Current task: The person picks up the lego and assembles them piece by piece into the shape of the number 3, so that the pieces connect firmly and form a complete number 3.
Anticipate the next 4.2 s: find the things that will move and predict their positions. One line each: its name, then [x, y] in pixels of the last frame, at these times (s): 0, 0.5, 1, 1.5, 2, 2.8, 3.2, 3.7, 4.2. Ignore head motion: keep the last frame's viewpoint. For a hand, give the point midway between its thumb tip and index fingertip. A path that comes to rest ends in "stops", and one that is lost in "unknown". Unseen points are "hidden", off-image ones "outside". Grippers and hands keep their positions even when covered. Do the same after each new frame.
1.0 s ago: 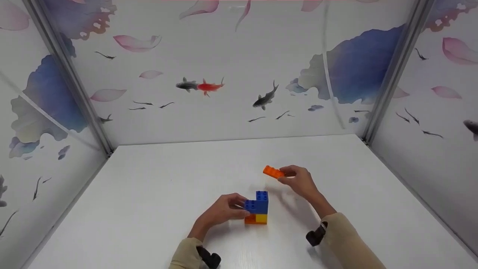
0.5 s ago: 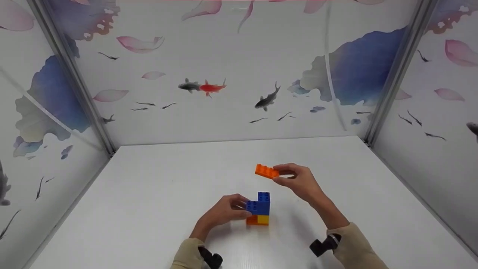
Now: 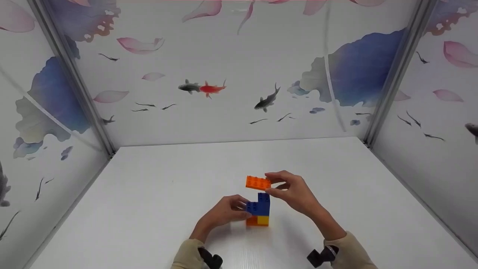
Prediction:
flat orange lego brick: [258, 183] [257, 192] [258, 194] stops
right hand: [269, 183] [266, 193] stops

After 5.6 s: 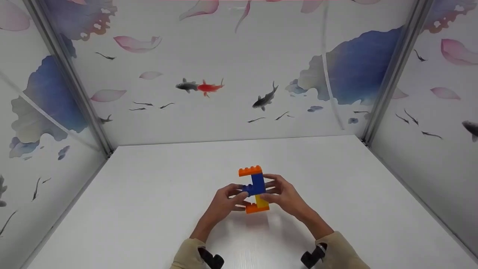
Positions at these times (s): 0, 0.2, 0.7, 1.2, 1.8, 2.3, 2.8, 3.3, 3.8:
flat orange lego brick: [250, 170] [254, 166] [255, 166] [252, 165] [255, 174] [253, 177] [252, 178] stops
left hand: [251, 189] [251, 187] [255, 191] [253, 190] [252, 196] [252, 199] stops
right hand: [264, 185] [267, 182] [268, 182] [267, 184] [267, 193] stops

